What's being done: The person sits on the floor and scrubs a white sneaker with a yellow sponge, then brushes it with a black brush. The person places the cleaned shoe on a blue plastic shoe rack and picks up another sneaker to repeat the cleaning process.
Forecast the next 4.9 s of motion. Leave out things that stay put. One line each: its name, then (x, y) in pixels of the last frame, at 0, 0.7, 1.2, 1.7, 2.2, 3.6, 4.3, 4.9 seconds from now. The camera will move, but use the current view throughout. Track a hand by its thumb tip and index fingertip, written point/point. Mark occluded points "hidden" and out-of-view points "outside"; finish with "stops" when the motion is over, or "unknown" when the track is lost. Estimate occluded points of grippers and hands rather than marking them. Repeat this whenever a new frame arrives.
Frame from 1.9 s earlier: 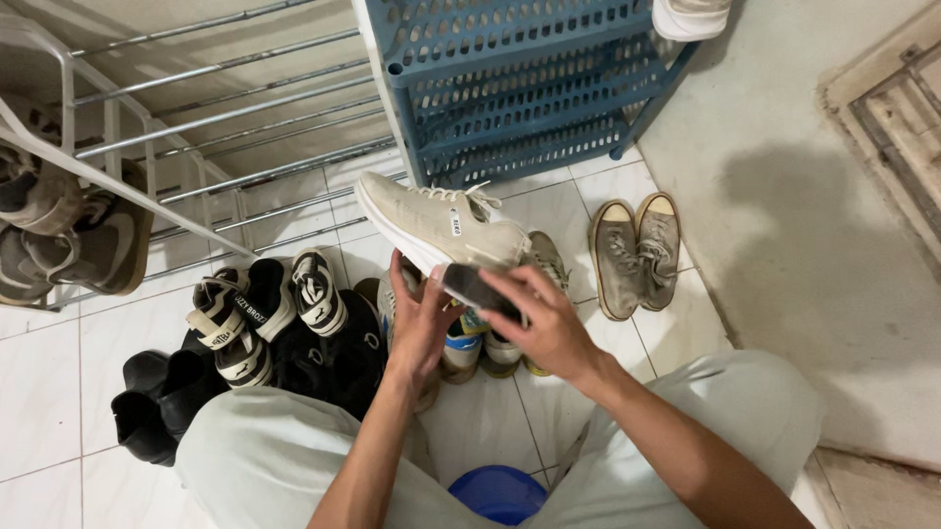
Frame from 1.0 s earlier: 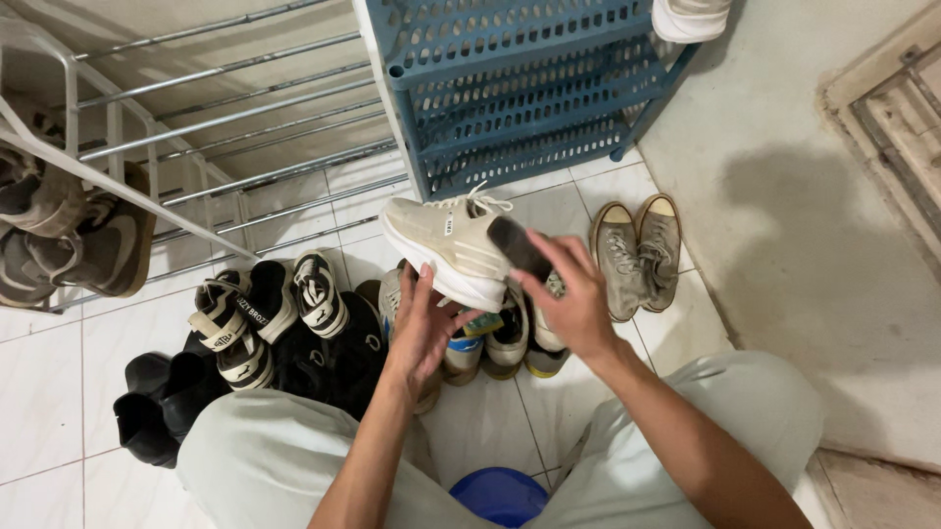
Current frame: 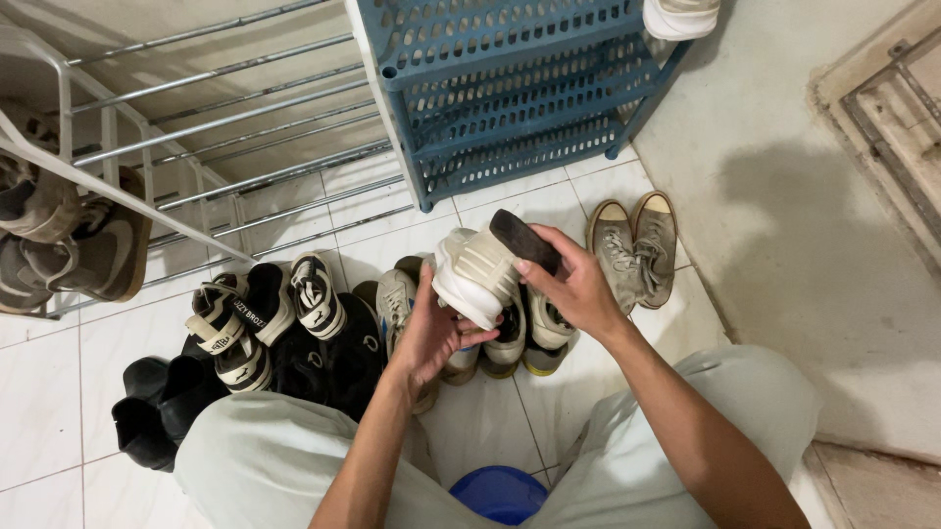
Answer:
off-white lace-up sneaker: (476, 270) (495, 265) (494, 255) (486, 249) (491, 253) (486, 239) (478, 250) (480, 235)
black shoe brush: (525, 241) (528, 232) (488, 275) (481, 274) (496, 258) (489, 270) (511, 234) (522, 227)
left hand: (424, 266)/(469, 270) (499, 313)/(457, 252) (494, 307)/(446, 254) (486, 299)/(434, 257) (491, 307)/(439, 259) (485, 298)/(428, 267) (489, 304)/(433, 266) (468, 288)/(420, 264)
right hand: (520, 266)/(518, 234) (523, 256)/(530, 220) (493, 297)/(498, 249) (489, 299)/(495, 247) (496, 284)/(506, 236) (485, 296)/(492, 250) (508, 260)/(522, 221) (517, 248)/(535, 215)

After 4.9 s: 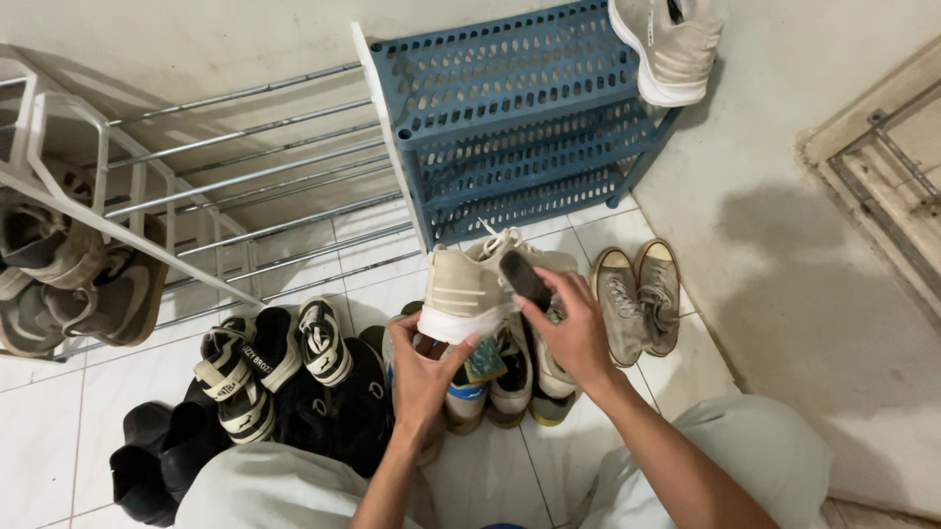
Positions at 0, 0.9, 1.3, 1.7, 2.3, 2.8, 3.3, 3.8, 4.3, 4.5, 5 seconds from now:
off-white lace-up sneaker: (485, 288) (494, 285) (504, 314) (526, 315) (504, 315) (499, 297) (496, 285) (492, 280) (487, 277) stops
black shoe brush: (525, 281) (508, 300) (520, 291) (508, 296) (481, 328) (492, 326) (483, 331) (484, 329) (485, 334) (507, 304) (514, 297)
left hand: (474, 340)/(428, 315) (477, 346)/(434, 317) (502, 362)/(451, 322) (512, 373)/(463, 330) (479, 346)/(451, 318) (473, 335)/(448, 315) (460, 336)/(440, 312) stops
right hand: (520, 301)/(537, 270) (505, 324)/(516, 285) (516, 313)/(528, 274) (507, 319)/(515, 280) (479, 350)/(490, 310) (490, 348)/(500, 306) (476, 362)/(487, 316) (481, 357)/(492, 311) (485, 364)/(492, 316) (502, 330)/(514, 288) (512, 319)/(523, 278)

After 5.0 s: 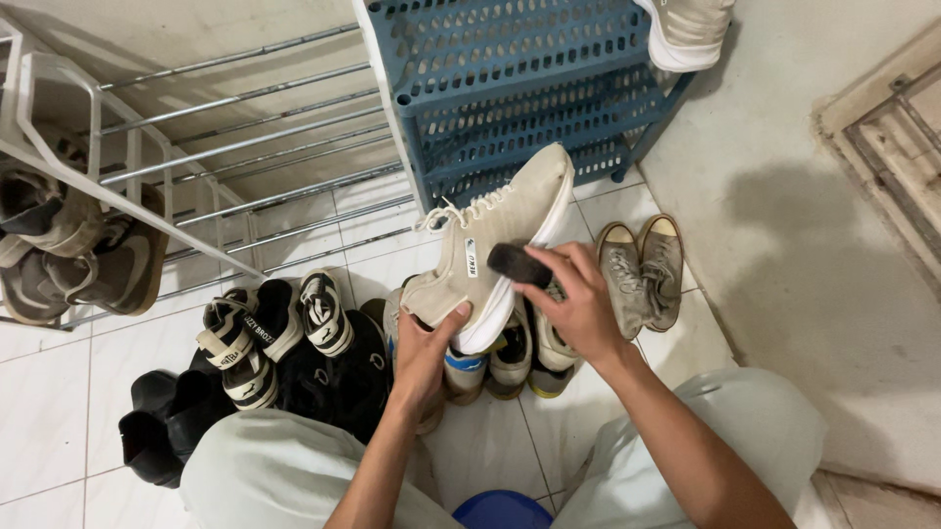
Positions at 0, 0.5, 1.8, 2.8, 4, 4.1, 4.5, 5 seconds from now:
off-white lace-up sneaker: (490, 245) (486, 244) (492, 259) (479, 265) (480, 267) stops
black shoe brush: (520, 266) (525, 264) (526, 257) (496, 308) (522, 271) (522, 270) (531, 259) (556, 244)
left hand: (466, 307)/(443, 278) (463, 304)/(442, 278) (472, 314)/(451, 288) (483, 322)/(462, 290) (485, 322)/(462, 293) (487, 322)/(462, 292) (485, 322)/(464, 295) (489, 328)/(463, 303)
right hand: (517, 288)/(530, 247) (521, 287)/(529, 246) (533, 283)/(532, 253) (498, 330)/(500, 288) (518, 292)/(532, 252) (516, 298)/(529, 256) (525, 284)/(541, 246) (545, 265)/(568, 232)

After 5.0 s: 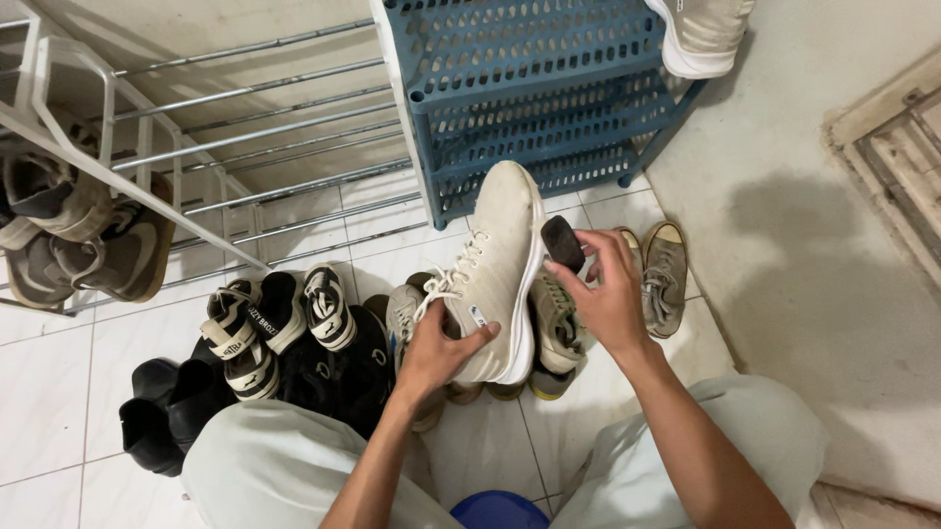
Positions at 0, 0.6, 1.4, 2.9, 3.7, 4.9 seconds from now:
black shoe brush: (563, 245) (526, 275) (533, 262) (510, 290) (563, 237) (544, 248)
left hand: (494, 328)/(468, 302) (498, 331)/(467, 310) (496, 333)/(466, 318) (498, 337)/(467, 318) (476, 339)/(465, 299) (497, 338)/(467, 268)
right hand: (552, 266)/(575, 233) (515, 301)/(531, 260) (528, 280)/(546, 245) (508, 315)/(518, 271) (570, 254)/(557, 234) (537, 267)/(553, 229)

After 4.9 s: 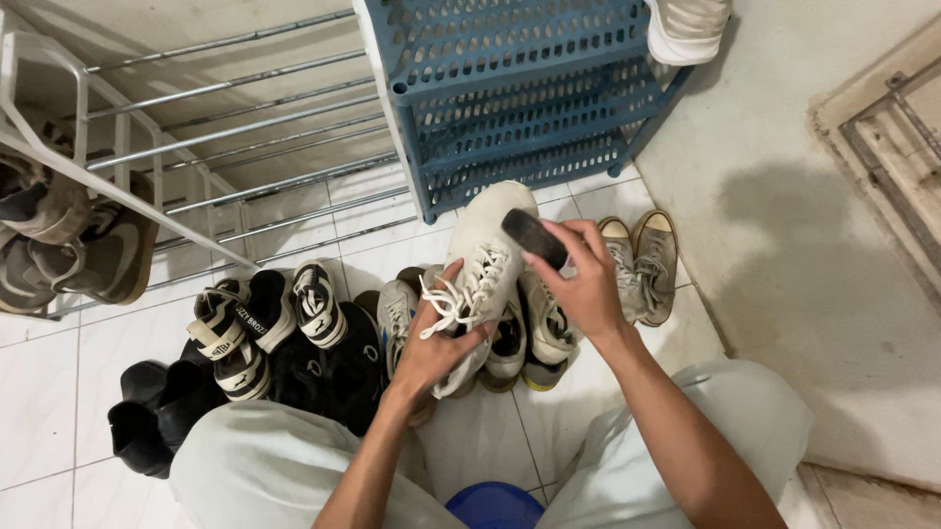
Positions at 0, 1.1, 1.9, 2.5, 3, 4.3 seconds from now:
off-white lace-up sneaker: (478, 279) (483, 286) (478, 284) (464, 276) (426, 279) (425, 288)
black shoe brush: (535, 238) (532, 237) (509, 248) (547, 218) (537, 300) hidden
left hand: (490, 329)/(459, 260) (486, 335)/(466, 268) (485, 328)/(461, 262) (472, 324)/(443, 255) (438, 302)/(394, 259) (439, 311)/(394, 271)
right hand: (529, 258)/(544, 219) (531, 253)/(536, 227) (519, 270)/(517, 240) (546, 237)/(555, 211) (539, 310)/(546, 297) (506, 324)/(518, 296)

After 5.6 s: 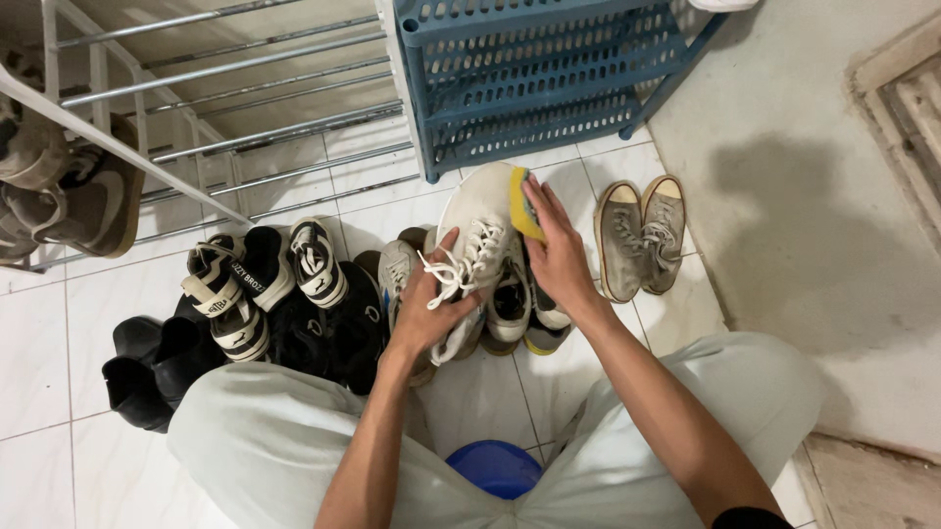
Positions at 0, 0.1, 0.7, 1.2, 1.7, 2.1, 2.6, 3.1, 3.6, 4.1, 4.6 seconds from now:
yellow and green sponge: (525, 204) (515, 211) (505, 224) (522, 204) (549, 188) (504, 227) (543, 201) (506, 223) (533, 201) (545, 191) (492, 241)
left hand: (479, 298)/(453, 227) (475, 298)/(450, 226) (483, 308)/(469, 236) (485, 304)/(471, 236) (486, 306)/(483, 241) (482, 307)/(476, 242) (483, 315)/(490, 247) (481, 315)/(486, 258) (489, 299)/(476, 237) (492, 307)/(471, 230) (480, 292)/(444, 222)
right hand: (530, 238)/(529, 179) (530, 245)/(510, 191) (518, 259)/(489, 213) (533, 243)/(521, 191) (563, 225)/(558, 168) (512, 259)/(486, 219) (545, 237)/(532, 187) (527, 246)/(495, 214) (542, 242)/(523, 189) (557, 231)/(553, 169) (523, 265)/(495, 221)

